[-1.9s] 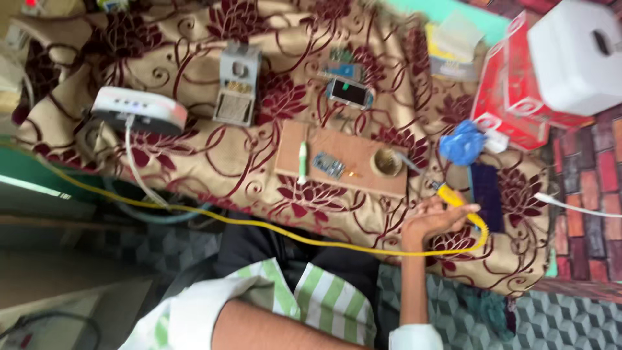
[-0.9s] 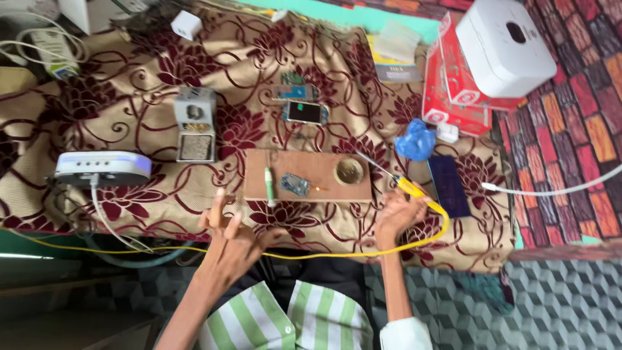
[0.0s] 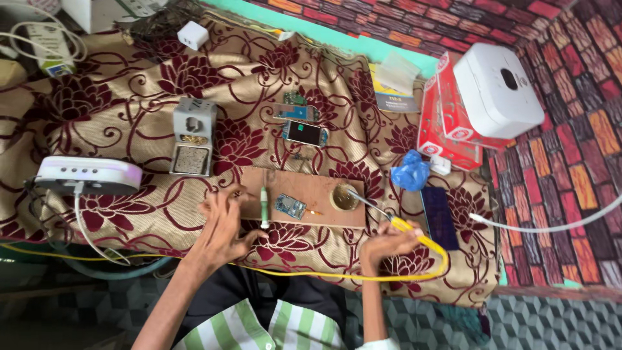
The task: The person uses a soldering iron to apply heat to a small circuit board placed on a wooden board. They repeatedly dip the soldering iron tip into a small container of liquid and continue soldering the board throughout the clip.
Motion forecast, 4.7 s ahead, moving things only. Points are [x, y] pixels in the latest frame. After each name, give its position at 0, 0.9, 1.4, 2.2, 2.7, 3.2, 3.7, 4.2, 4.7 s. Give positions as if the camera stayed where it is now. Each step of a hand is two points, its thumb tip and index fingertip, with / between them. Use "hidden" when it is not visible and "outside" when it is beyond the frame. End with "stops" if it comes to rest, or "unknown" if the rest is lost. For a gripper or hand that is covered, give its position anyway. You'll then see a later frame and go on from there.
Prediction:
yellow soldering iron: [398, 224] [385, 220] [383, 220] [389, 227] [367, 239] [371, 245] [358, 246] [359, 250] [352, 252]
green screwdriver with white cap: [264, 205] [269, 211] [289, 213] [277, 207] [266, 204] [277, 209] [267, 216] [264, 198] [265, 196]
left hand: [265, 235]/[249, 203] [258, 223]/[273, 213] [277, 223]/[289, 211] [271, 213]/[280, 205] [265, 210]/[276, 200] [270, 217]/[283, 203] [271, 213]/[276, 208] [270, 195]/[272, 189] [268, 203]/[274, 191]
right hand: [423, 232]/[407, 222] [402, 232]/[395, 224] [399, 231]/[393, 222] [407, 243]/[402, 228] [381, 260]/[381, 239] [387, 260]/[382, 245] [362, 261]/[370, 248] [371, 264]/[371, 250] [354, 257]/[359, 247]

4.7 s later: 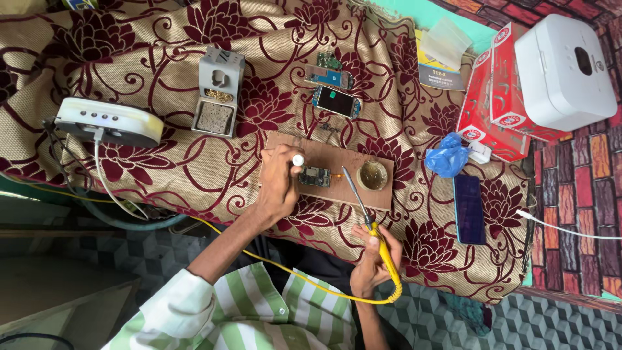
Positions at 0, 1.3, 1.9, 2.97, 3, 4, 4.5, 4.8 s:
yellow soldering iron: [374, 231] [347, 235] [342, 233] [343, 232] [342, 233] [354, 208] [359, 175] [367, 147]
green screwdriver with white cap: [297, 164] [301, 174] [304, 174] [294, 169] [296, 171] [312, 185] stops
small circuit board with orange ribbon: [315, 177] [313, 173] [310, 174] [308, 172] [309, 172] [315, 169] [311, 163] [311, 163]
left hand: [292, 171]/[301, 159] [297, 177]/[308, 162] [300, 179]/[311, 163] [292, 174]/[300, 167] [293, 177]/[302, 169] [303, 187]/[313, 179] stops
right hand: [376, 238]/[382, 228] [350, 239]/[352, 230] [343, 237]/[346, 228] [343, 245]/[340, 229] [342, 246]/[340, 230] [361, 206]/[362, 217] [365, 166]/[371, 179] [370, 127]/[378, 139]

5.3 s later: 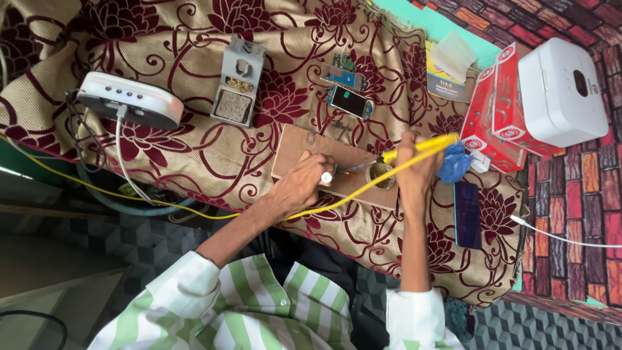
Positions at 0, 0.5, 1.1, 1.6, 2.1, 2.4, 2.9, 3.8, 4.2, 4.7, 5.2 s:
yellow soldering iron: [391, 156] [396, 185] [368, 230] [367, 221] [361, 230] [359, 231] [371, 221] [376, 222] [426, 215] [406, 217] [399, 213]
green screwdriver with white cap: [326, 176] [320, 172] [312, 145] [318, 148] [299, 160] [305, 162] [304, 165] [303, 174] stops
small circuit board with orange ribbon: [331, 166] [329, 162] [321, 162] [325, 169] stops
left hand: [314, 182]/[326, 172] [308, 180]/[323, 169] [313, 142]/[321, 141] [312, 148]/[327, 148] [297, 156]/[305, 157] [305, 161]/[309, 158] [301, 165]/[309, 162] [304, 172]/[308, 167] stops
right hand: [409, 131]/[402, 151] [408, 185]/[406, 191] [370, 237]/[380, 230] [366, 229]/[376, 222] [362, 234]/[369, 230] [361, 233]/[367, 230] [379, 235]/[378, 219] [377, 224]/[383, 222] [422, 224]/[433, 217] [408, 218]/[414, 213] [400, 217]/[406, 210]

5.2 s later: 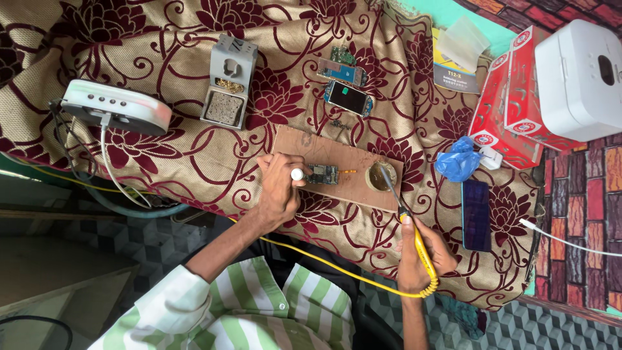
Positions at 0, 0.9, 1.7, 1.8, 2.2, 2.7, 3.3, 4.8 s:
yellow soldering iron: [406, 219] [398, 231] [393, 217] [388, 219] stops
right hand: [407, 223]/[414, 216] [396, 239]/[407, 228] [407, 217]/[398, 220] [403, 217]/[395, 221] [400, 219]/[394, 226] [400, 215]/[394, 227] [397, 213]/[393, 228] [393, 218]/[388, 220]

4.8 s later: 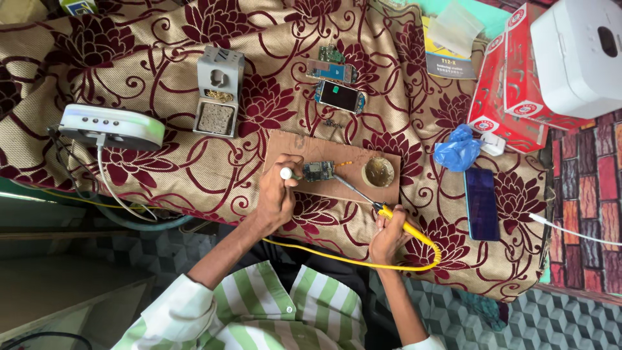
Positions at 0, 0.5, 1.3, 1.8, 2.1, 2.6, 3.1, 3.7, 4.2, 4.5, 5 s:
yellow soldering iron: [385, 211] [385, 214] [385, 214] [392, 212] [384, 211] [379, 213] [385, 211] [379, 214] [379, 213] [379, 212] [401, 214]
right hand: [394, 210]/[390, 213] [395, 216]/[404, 217] [392, 214]/[398, 215] [406, 206]/[400, 218] [397, 207]/[396, 219] [384, 214]/[387, 207] [404, 207]/[394, 225] [383, 213]/[385, 205] [385, 209]/[382, 211] [387, 211]/[385, 212] [425, 217]/[402, 225]

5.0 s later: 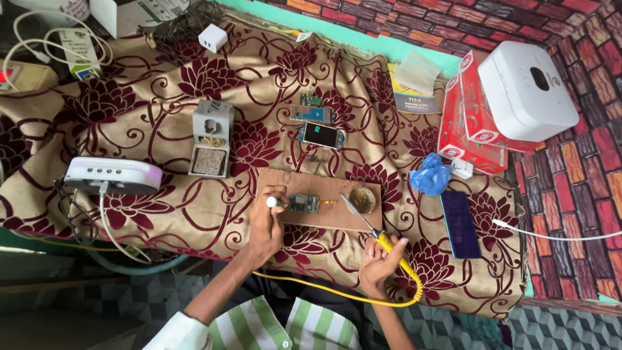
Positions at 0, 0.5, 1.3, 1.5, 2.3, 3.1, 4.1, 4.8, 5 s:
yellow soldering iron: [384, 241] [414, 243] [393, 234] [396, 228] [394, 215] [418, 221] [375, 246] [376, 241] [376, 240]
right hand: [406, 241]/[386, 251] [425, 242]/[426, 245] [398, 229]/[399, 243] [403, 221]/[402, 237] [400, 205]/[405, 227] [437, 220]/[433, 229] [392, 243]/[382, 248] [392, 237]/[384, 252] [392, 236]/[384, 250]

